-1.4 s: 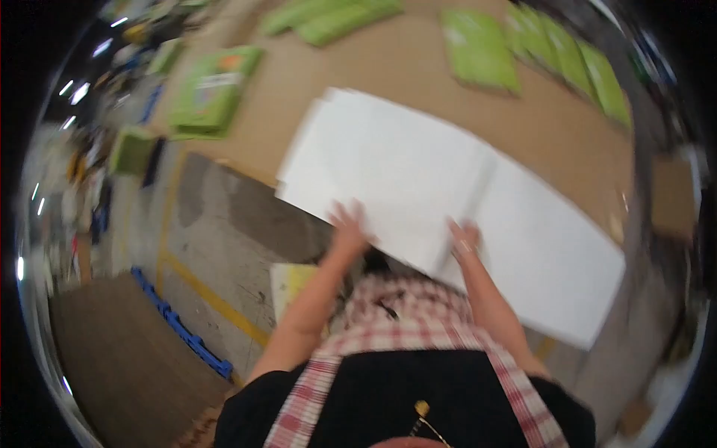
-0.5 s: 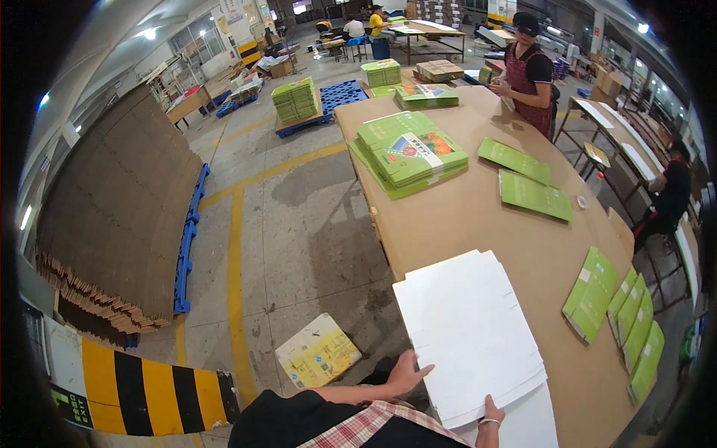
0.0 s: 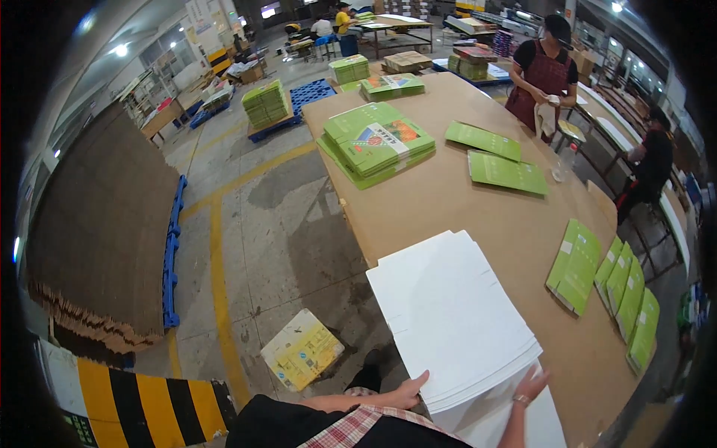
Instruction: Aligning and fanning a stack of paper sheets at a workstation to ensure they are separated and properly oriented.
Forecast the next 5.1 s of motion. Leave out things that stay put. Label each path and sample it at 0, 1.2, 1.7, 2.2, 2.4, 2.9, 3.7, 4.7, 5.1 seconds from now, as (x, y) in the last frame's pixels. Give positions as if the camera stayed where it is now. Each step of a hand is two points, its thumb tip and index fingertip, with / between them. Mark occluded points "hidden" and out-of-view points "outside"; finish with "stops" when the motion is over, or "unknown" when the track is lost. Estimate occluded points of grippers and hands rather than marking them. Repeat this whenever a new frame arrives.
stack of white die-cut paper sheets: (457, 327) (448, 319) (449, 322) (448, 320) (451, 323) (446, 315) (457, 347) stops
left hand: (429, 371)/(435, 373) (416, 373)/(423, 378) (419, 376)/(427, 385) (419, 374)/(426, 379) (419, 379)/(427, 385) (418, 376)/(423, 377) (414, 378)/(418, 387) (420, 387)/(420, 391) (418, 386)/(418, 389)
right hand: (536, 364)/(545, 367) (513, 318)/(519, 317) (525, 320)/(518, 324) (534, 310)/(525, 324) (542, 324)/(528, 331) (535, 313)/(526, 324) (517, 336)/(530, 333) (523, 340)/(524, 347) (522, 343)/(527, 348)

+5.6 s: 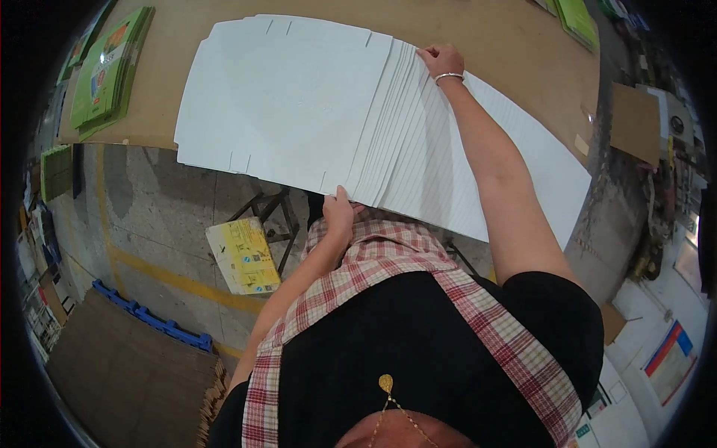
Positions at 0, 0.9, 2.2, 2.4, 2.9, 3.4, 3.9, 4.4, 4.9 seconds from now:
stack of white die-cut paper sheets: (342, 121) (347, 123) (371, 123) (380, 122) (381, 119) (373, 116) (371, 115) stops
left hand: (340, 185)/(344, 189) (335, 181)/(345, 190) (291, 165)/(273, 126) (294, 180)/(286, 131) (295, 178)/(285, 129) (288, 176)/(276, 129) (288, 177)/(277, 130) (288, 175)/(274, 129) (284, 174)/(271, 128)
right hand: (417, 53)/(425, 55) (418, 55)/(423, 56) (397, 149)/(401, 146) (398, 143)/(404, 142) (396, 139)/(400, 142) (380, 139)/(392, 133) (381, 135)/(383, 139) (367, 138)/(378, 143) (366, 138)/(381, 144)

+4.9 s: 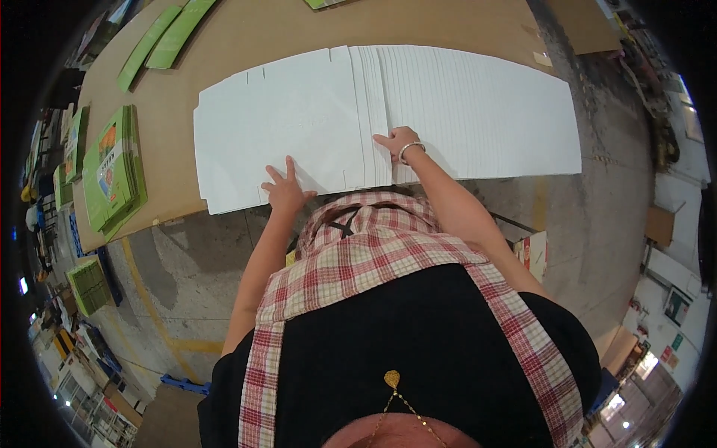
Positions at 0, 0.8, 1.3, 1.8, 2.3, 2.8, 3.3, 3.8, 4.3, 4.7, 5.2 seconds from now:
stack of white die-cut paper sheets: (370, 118) (365, 118) (365, 121) (362, 120) (360, 122) stops
left hand: (313, 195)/(289, 156) (310, 196)/(285, 159) (309, 199)/(285, 160) (306, 199)/(282, 161) (305, 200)/(281, 161) (299, 201)/(275, 162) stops
right hand: (377, 142)/(392, 144) (372, 147)/(383, 149) (366, 147)/(378, 146) (366, 151)/(379, 148) (361, 152)/(370, 151) (359, 151)/(368, 151) (357, 151)/(366, 151) (355, 149)/(360, 152) (351, 154)/(362, 148) (350, 154)/(363, 154) (355, 151)/(358, 155)

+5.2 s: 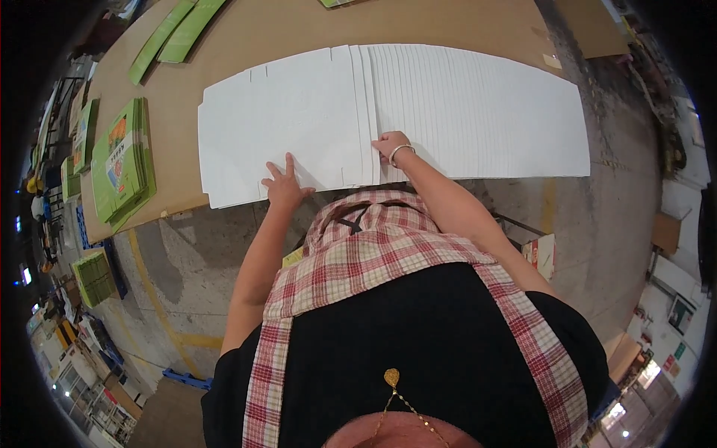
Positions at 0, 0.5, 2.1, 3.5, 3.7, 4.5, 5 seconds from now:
stack of white die-cut paper sheets: (374, 114) (375, 116) (374, 117) (370, 117) (371, 115) (350, 105) (361, 108)

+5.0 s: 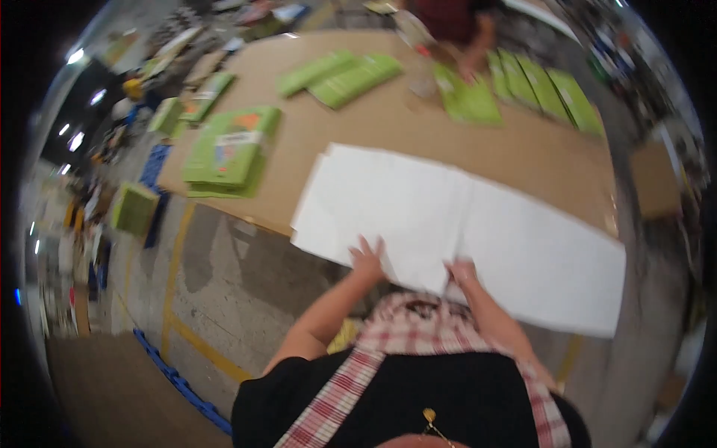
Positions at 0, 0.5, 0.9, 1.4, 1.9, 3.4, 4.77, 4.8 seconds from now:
stack of white die-cut paper sheets: (448, 230) (459, 238) (456, 237) (457, 237) (457, 237) (460, 238) (538, 244) (538, 244)
right hand: (442, 264)/(449, 270) (445, 262)/(443, 266) (446, 262)/(450, 264) (443, 263)/(446, 266) (440, 263)/(448, 261) (434, 263)/(443, 266) outside outside

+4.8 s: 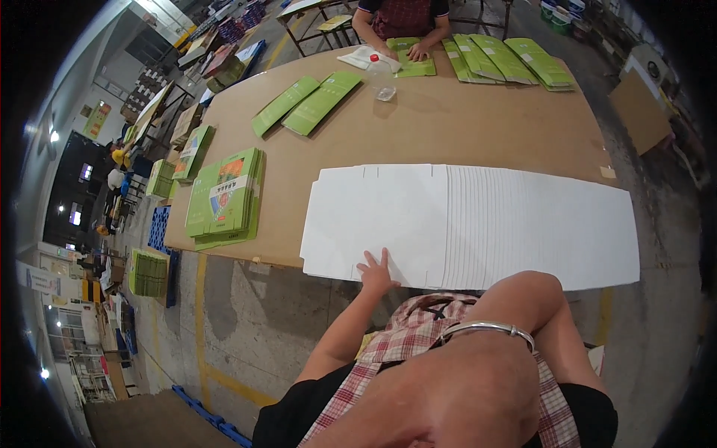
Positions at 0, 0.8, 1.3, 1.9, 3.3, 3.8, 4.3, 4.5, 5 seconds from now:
stack of white die-cut paper sheets: (459, 226) (459, 226) (459, 226) (459, 226) (446, 199) (400, 194) (418, 185) (424, 187) (444, 203)
left hand: (397, 286)/(384, 249) (397, 286)/(384, 249) (398, 286)/(385, 249) (399, 286)/(387, 248) (394, 288)/(404, 284) (387, 289)/(396, 289) (398, 282)/(413, 285) (405, 277)/(423, 278) (424, 285)/(443, 284)
right hand: outside outside outside (427, 285)/(415, 274) (408, 185)/(409, 168) (398, 176)/(398, 163) (413, 165)/(416, 159) (416, 168)/(417, 164) (443, 167)/(451, 169)

